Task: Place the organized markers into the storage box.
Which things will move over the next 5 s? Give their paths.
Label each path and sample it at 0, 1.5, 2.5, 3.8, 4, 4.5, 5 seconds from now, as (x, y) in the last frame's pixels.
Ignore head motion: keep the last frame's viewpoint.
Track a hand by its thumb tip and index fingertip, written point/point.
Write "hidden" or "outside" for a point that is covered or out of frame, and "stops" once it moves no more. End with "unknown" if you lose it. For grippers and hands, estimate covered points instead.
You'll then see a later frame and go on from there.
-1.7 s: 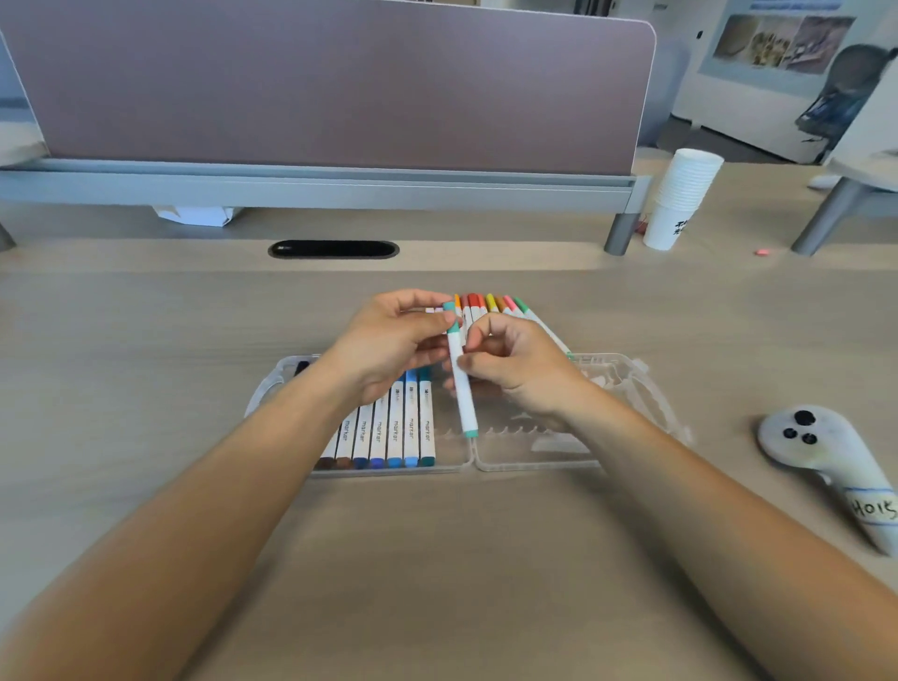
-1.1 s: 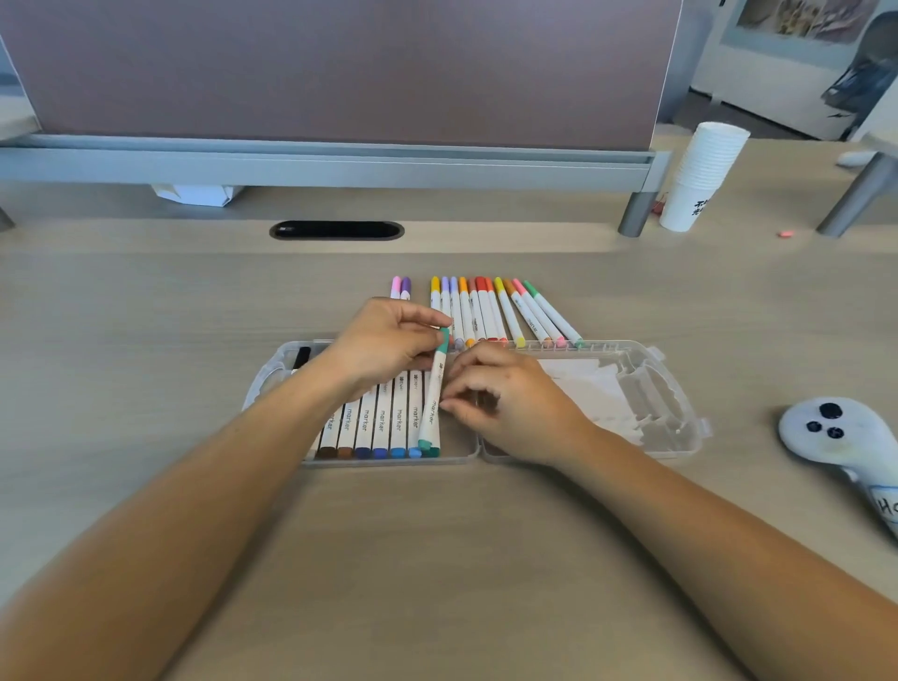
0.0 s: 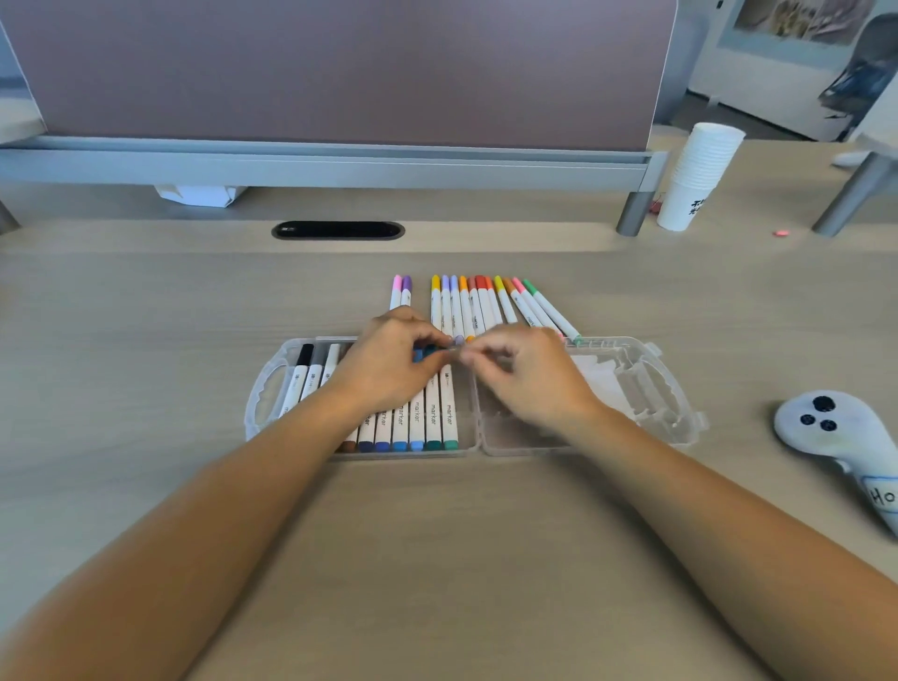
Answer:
green-capped marker: (551, 310) (458, 365) (463, 402) (461, 392) stops
red-capped marker: (485, 306) (485, 306) (485, 306) (485, 306) (485, 306) (495, 293) (514, 297)
left hand: (453, 353)/(452, 339) (459, 321)/(456, 293) (417, 352)/(381, 308) (418, 295)/(417, 275) (461, 270)/(457, 252) (496, 263)/(488, 265) (501, 277)/(514, 252)
right hand: (462, 354)/(455, 354) (466, 363)/(467, 365) (459, 380)/(442, 366) (498, 359)/(490, 353) (501, 363)/(495, 349) (499, 366)/(496, 346) (526, 345)/(524, 334)

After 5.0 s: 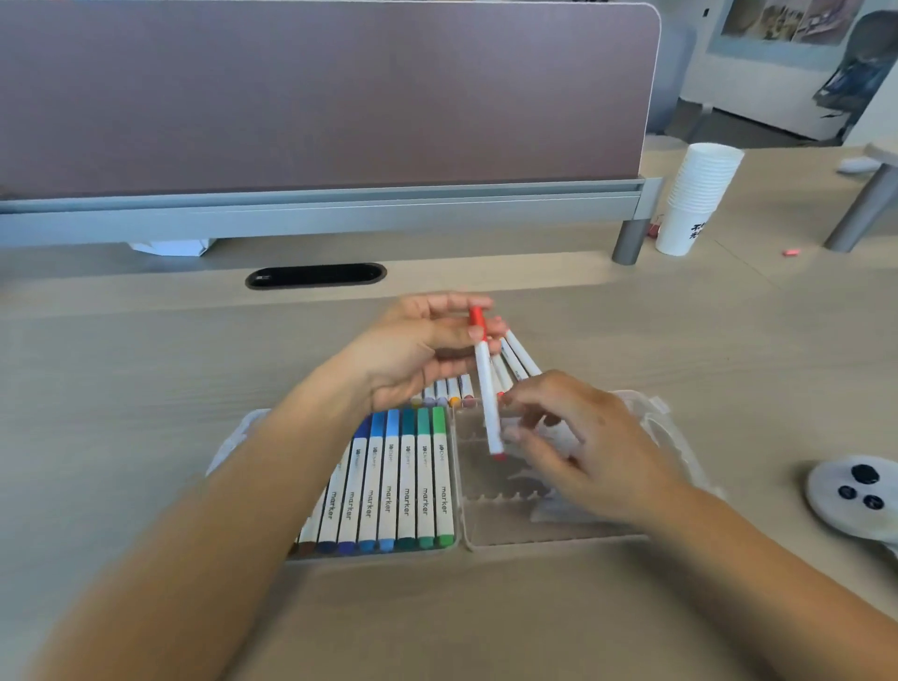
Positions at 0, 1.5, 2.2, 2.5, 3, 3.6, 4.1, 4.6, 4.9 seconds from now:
red-capped marker: (487, 381) (464, 475) stops
red-orange-capped marker: (502, 372) (502, 372) (486, 365) (492, 354) (486, 401) (479, 462) (480, 472) stops
dusty-rose-capped marker: (466, 386) (466, 386) (466, 386) (466, 386) (466, 386) (466, 386) (466, 386) (464, 362) (485, 341)
left hand: (480, 339)/(494, 308) (466, 414)/(465, 402) (480, 320)/(475, 325) (495, 308)/(493, 303) (495, 349)/(502, 334) (479, 407)/(479, 393) (460, 347)/(459, 358) (459, 308)/(459, 315) (479, 285)/(484, 273)
right hand: (509, 424)/(507, 408) (490, 483)/(457, 466) (496, 475)/(466, 462) (495, 473)/(466, 463) (553, 425)/(530, 405) (508, 499)/(473, 489) (519, 506)/(467, 487) (507, 494)/(469, 437) (510, 483)/(478, 424)

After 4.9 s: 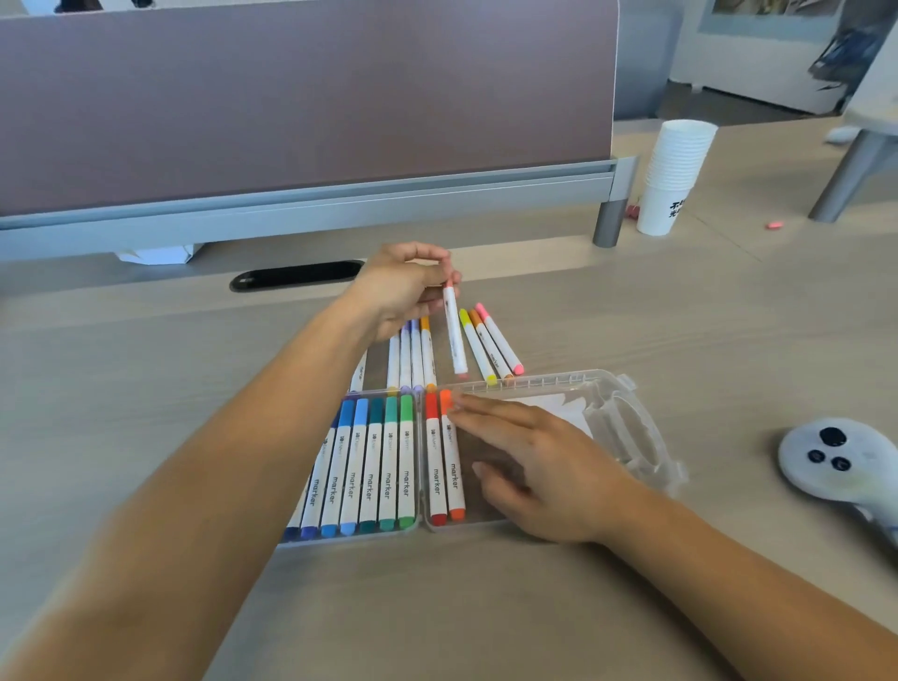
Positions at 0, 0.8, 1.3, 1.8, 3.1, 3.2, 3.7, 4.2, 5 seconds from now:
dusty-rose-capped marker: (453, 326) (466, 455) stops
coral-pink-capped marker: (501, 338) (501, 338) (501, 338) (501, 338) (575, 353) (586, 353) (594, 356) (529, 339) (497, 413)
left hand: (449, 273)/(453, 261) (476, 380)/(471, 380) (460, 387)/(462, 390) (468, 304)/(466, 310) (521, 303)/(511, 307) (524, 318)/(531, 308) (582, 365)/(572, 357) (509, 339)/(516, 327) (472, 367)/(475, 351)
right hand: (478, 463)/(448, 407) (505, 458)/(461, 461) (491, 457)/(461, 467) (507, 443)/(472, 427) (493, 447)/(468, 439) (493, 447)/(468, 439) (492, 449)/(467, 440) (513, 414)/(493, 395) (498, 466)/(490, 406)

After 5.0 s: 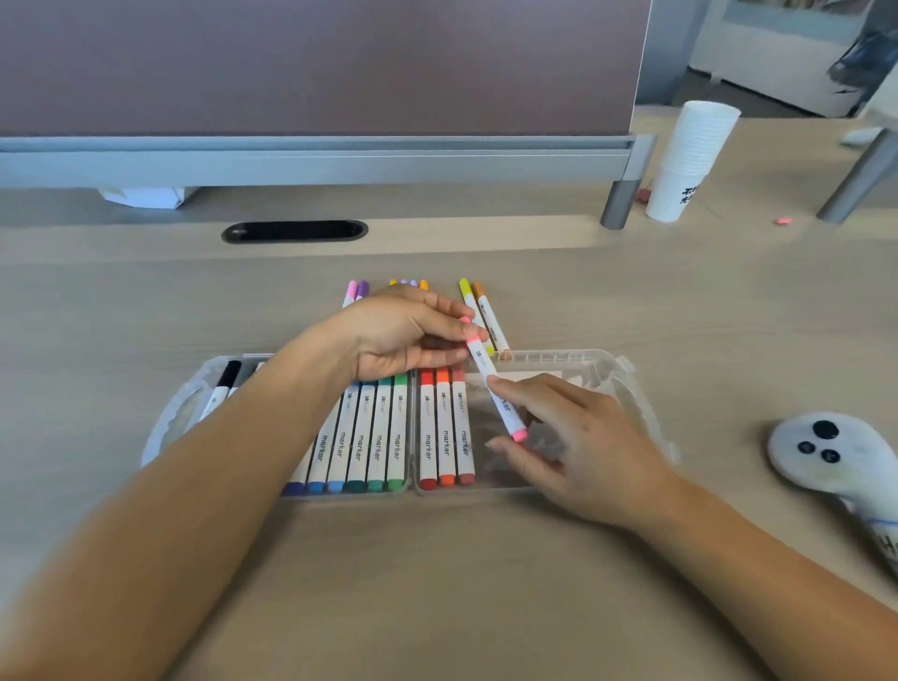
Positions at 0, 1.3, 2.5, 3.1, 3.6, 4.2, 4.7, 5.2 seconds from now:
coral-pink-capped marker: (495, 382) (480, 428) stops
light-pink-capped marker: (349, 293) (349, 293) (456, 338) (487, 380) (495, 383) (493, 389) (498, 388) (499, 395)
left hand: (472, 335)/(477, 320) (397, 335)/(413, 324) (456, 344)/(456, 289) (487, 332)/(492, 298) (495, 335)/(497, 310) (485, 344)/(495, 315) (495, 345)/(493, 318) (495, 345)/(498, 321)
right hand: (493, 435)/(489, 375) (501, 423)/(485, 408) (497, 436)/(482, 371) (496, 448)/(478, 406) (504, 443)/(482, 408) (499, 447)/(481, 408) (494, 444)/(485, 409) (487, 454)/(491, 419)

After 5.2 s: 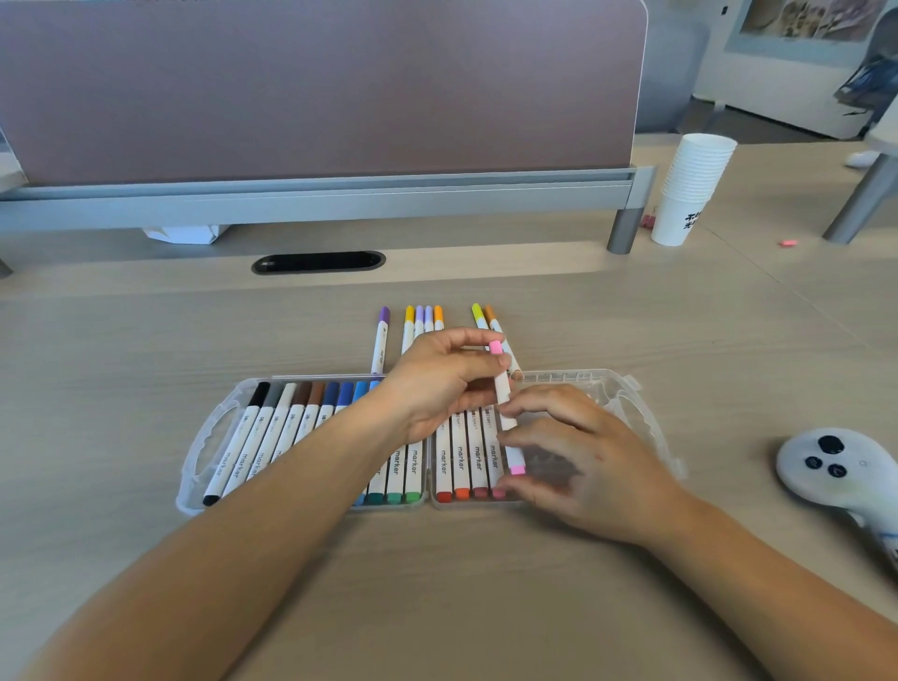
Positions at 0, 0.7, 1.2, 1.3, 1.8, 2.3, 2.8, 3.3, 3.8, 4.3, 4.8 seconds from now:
light-pink-capped marker: (507, 407) (509, 411) (508, 427) (509, 429) (518, 472) (513, 522) (520, 517) stops
purple-capped marker: (380, 340) (380, 340) (380, 340) (380, 340) (380, 340) (380, 340) (384, 355) (464, 346) (529, 408) stops
left hand: (506, 365)/(508, 343) (501, 370)/(507, 352) (520, 375)/(508, 368) (518, 377)/(508, 372) (508, 394)/(505, 377) (486, 385)/(493, 367) (386, 331)/(371, 332) (466, 355)/(476, 348) (530, 407)/(541, 409) (530, 377)/(538, 376) (526, 374)/(531, 338)
right hand: (499, 468)/(502, 435) (520, 470)/(512, 436) (515, 483)/(504, 446) (512, 487)/(504, 454) (512, 457)/(513, 465) (516, 439)/(523, 448) (545, 395)/(536, 400) (549, 383)/(540, 367) (514, 422)/(541, 392) (519, 418)/(559, 405) (515, 437)/(557, 424)

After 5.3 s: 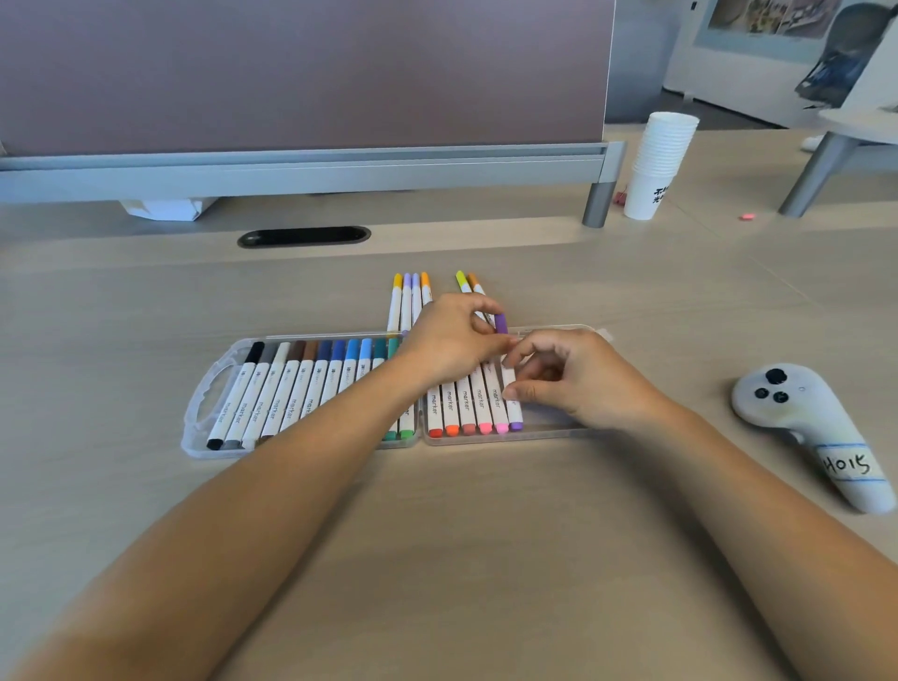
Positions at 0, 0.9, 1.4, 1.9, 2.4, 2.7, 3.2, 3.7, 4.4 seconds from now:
purple-capped marker: (508, 374) (511, 382) (513, 380) (519, 415) stops
lavender-capped marker: (406, 302) (409, 300) (459, 271) (524, 341) (530, 350) (544, 357) (523, 376) stops
left hand: (515, 336)/(502, 306) (408, 299)/(395, 301) (455, 275)/(452, 300) (514, 354)/(530, 341) (533, 370)/(538, 362) (551, 371)/(533, 382) (534, 381)/(507, 377) (543, 385)/(518, 349) (542, 389)/(518, 326)
right hand: (503, 394)/(509, 373) (510, 378)/(501, 367) (511, 369)/(508, 364) (551, 320)/(537, 288) (541, 320)/(545, 314) (534, 331)/(538, 318) (522, 360)/(511, 344) (530, 376)/(529, 369) (528, 367)/(509, 366)

